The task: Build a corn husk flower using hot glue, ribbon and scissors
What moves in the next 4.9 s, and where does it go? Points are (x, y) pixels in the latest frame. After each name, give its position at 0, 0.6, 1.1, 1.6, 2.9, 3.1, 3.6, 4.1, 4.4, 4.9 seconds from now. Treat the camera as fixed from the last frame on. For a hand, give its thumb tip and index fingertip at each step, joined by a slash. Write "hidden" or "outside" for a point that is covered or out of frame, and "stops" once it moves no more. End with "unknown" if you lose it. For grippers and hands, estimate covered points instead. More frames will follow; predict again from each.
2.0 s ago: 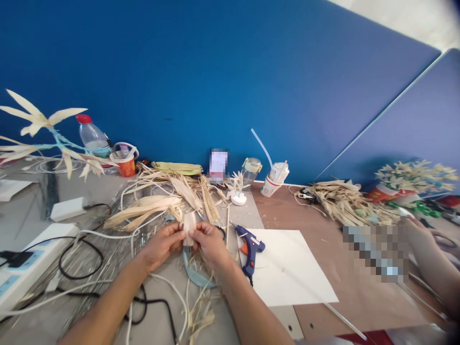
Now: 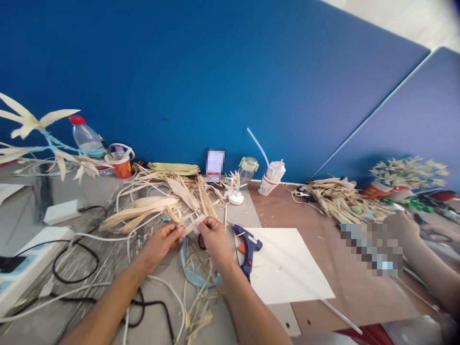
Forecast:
small corn husk piece: (191, 225) (191, 226) (183, 220) (182, 219) (189, 227) (192, 227) (180, 220) (185, 222) (190, 230) (192, 231)
black-handled scissors: (202, 241) (202, 241) (202, 241) (200, 236) (211, 211) (212, 214) (209, 216) (207, 216) (210, 215) (212, 216)
left hand: (186, 228)/(183, 237) (189, 232)/(188, 233) (180, 223)/(177, 227) (180, 222)/(176, 226) (186, 229)/(184, 231) (189, 234)/(188, 233) (179, 222)/(175, 227) (183, 224)/(180, 228) stops
right hand: (197, 223)/(201, 230) (198, 223)/(199, 231) (205, 237)/(209, 230) (205, 239)/(210, 230) (198, 222)/(205, 209) (203, 219)/(207, 208) (202, 219)/(205, 209) (197, 220)/(201, 209) (199, 223)/(202, 209) (204, 223)/(204, 207)

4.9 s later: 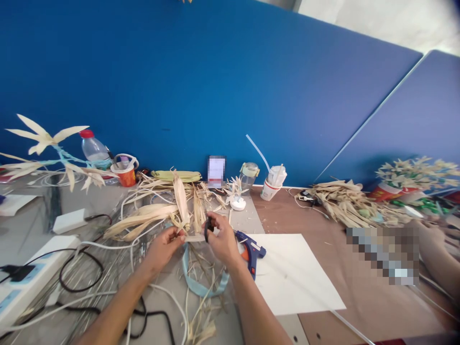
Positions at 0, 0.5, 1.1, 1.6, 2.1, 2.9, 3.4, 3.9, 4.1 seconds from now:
small corn husk piece: (194, 239) (187, 233) (184, 236) (185, 240) (190, 243) (186, 228) (178, 228) (179, 233) (179, 233)
black-handled scissors: (207, 223) (204, 229) (196, 232) (192, 232) (204, 224) (212, 224) (186, 236) stops
left hand: (187, 236)/(184, 237) (179, 228)/(179, 227) (183, 231)/(186, 232) (193, 248)/(188, 247) (190, 240)/(191, 241) (183, 232)/(181, 230) (178, 228)/(174, 230) (182, 231)/(179, 232) (182, 231)/(179, 233)
right hand: (206, 230)/(206, 214) (198, 230)/(200, 221) (191, 236)/(196, 221) (192, 241)/(192, 222) (200, 228)/(204, 216) (208, 225)/(210, 215) (184, 247)/(185, 235) stops

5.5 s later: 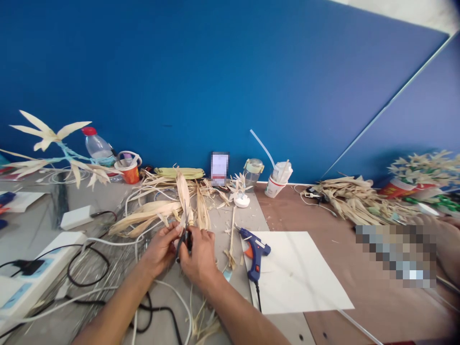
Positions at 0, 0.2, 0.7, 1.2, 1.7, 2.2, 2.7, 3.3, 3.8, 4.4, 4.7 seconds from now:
small corn husk piece: (180, 229) (181, 228) (179, 228) (179, 226) (180, 222) (189, 228) (190, 228) (184, 229) (174, 226) stops
black-handled scissors: (185, 235) (186, 235) (185, 235) (185, 235) (188, 235) (210, 222) (208, 223) (199, 228) (194, 239) (190, 242) (190, 242)
left hand: (184, 229)/(182, 228) (184, 229)/(181, 228) (184, 228)/(181, 227) (183, 227)/(180, 227) (179, 223)/(175, 228) (184, 226)/(181, 230) (183, 226)/(181, 224) (177, 221)/(174, 225) (169, 218)/(165, 220) stops
right hand: (183, 244)/(185, 230) (184, 243)/(185, 230) (184, 244)/(185, 229) (184, 245)/(185, 230) (185, 243)/(185, 231) (204, 228)/(206, 211) (202, 227)/(206, 216) (196, 233)/(198, 221) (192, 247)/(194, 236) (190, 254)/(190, 244) (188, 254)/(190, 248)

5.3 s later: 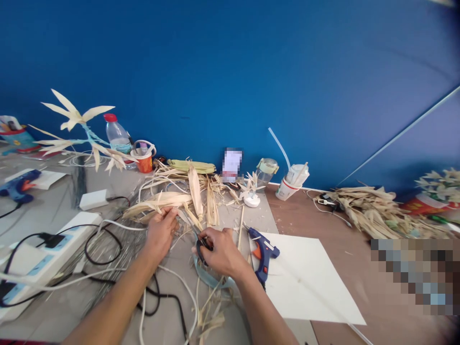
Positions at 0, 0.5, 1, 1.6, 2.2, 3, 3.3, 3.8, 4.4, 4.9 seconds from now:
small corn husk piece: (183, 216) (183, 216) (190, 221) (203, 231) (205, 235) (204, 234) (205, 234) (205, 234) (205, 233) (204, 224)
black-handled scissors: (199, 236) (200, 235) (213, 222) (221, 221) (218, 223) (218, 218) (220, 215) stops
left hand: (181, 208)/(176, 211) (181, 208)/(176, 211) (188, 213)/(183, 214) (199, 224)/(197, 226) (201, 226)/(197, 227) (201, 225)/(197, 227) (201, 225)/(197, 227) (202, 225)/(197, 227) (200, 223)/(197, 225) (195, 217)/(201, 219)
right hand: (196, 247)/(198, 241) (198, 248)/(199, 242) (212, 231)/(215, 218) (220, 226)/(221, 217) (219, 226)/(218, 218) (221, 225)/(218, 224) (219, 222)/(217, 224) (216, 226)/(215, 223) (217, 224)/(214, 217) (212, 223)/(211, 225)

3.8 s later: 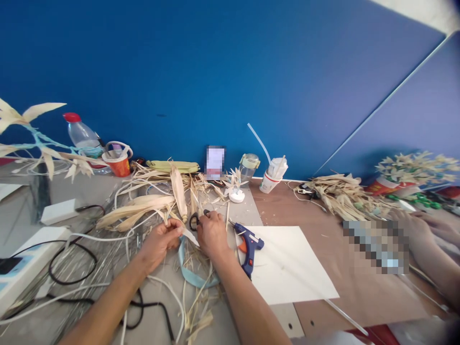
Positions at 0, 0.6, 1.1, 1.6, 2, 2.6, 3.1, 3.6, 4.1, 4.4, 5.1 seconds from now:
small corn husk piece: (189, 236) (188, 235) (188, 227) (190, 226) (190, 226) (193, 228) (188, 227) (189, 232) (189, 233) (185, 231) (187, 228)
left hand: (185, 227)/(181, 230) (183, 226)/(180, 228) (176, 220)/(184, 221) (181, 229)/(187, 223) (183, 232)/(185, 225) (189, 237)/(190, 233) (187, 231)/(185, 229) (190, 232)/(189, 230) (190, 234)/(188, 235) (188, 233)/(187, 233) (187, 229)/(188, 229)
right hand: (202, 226)/(201, 224) (201, 225)/(199, 217) (195, 224)/(194, 226) (197, 226)/(195, 225) (195, 229)/(196, 218) (196, 233)/(197, 220) (192, 229)/(196, 219) unknown

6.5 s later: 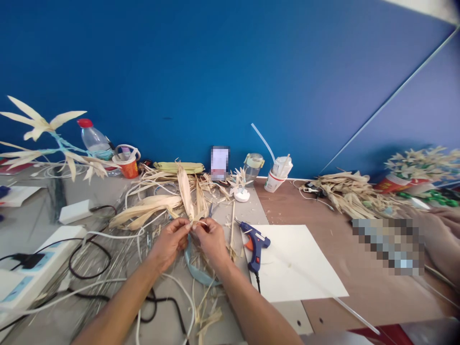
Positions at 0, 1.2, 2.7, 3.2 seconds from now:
small corn husk piece: (193, 224) (190, 226) (189, 219) (185, 217)
blue hot glue gun: (256, 240) (254, 239) (264, 222) (233, 223)
left hand: (193, 224)/(189, 227) (189, 225)/(186, 227) (187, 225)/(184, 227) (184, 222)/(181, 225)
right hand: (195, 225)/(196, 229) (253, 240)/(262, 253) (263, 234)/(258, 226) (231, 244)/(220, 236)

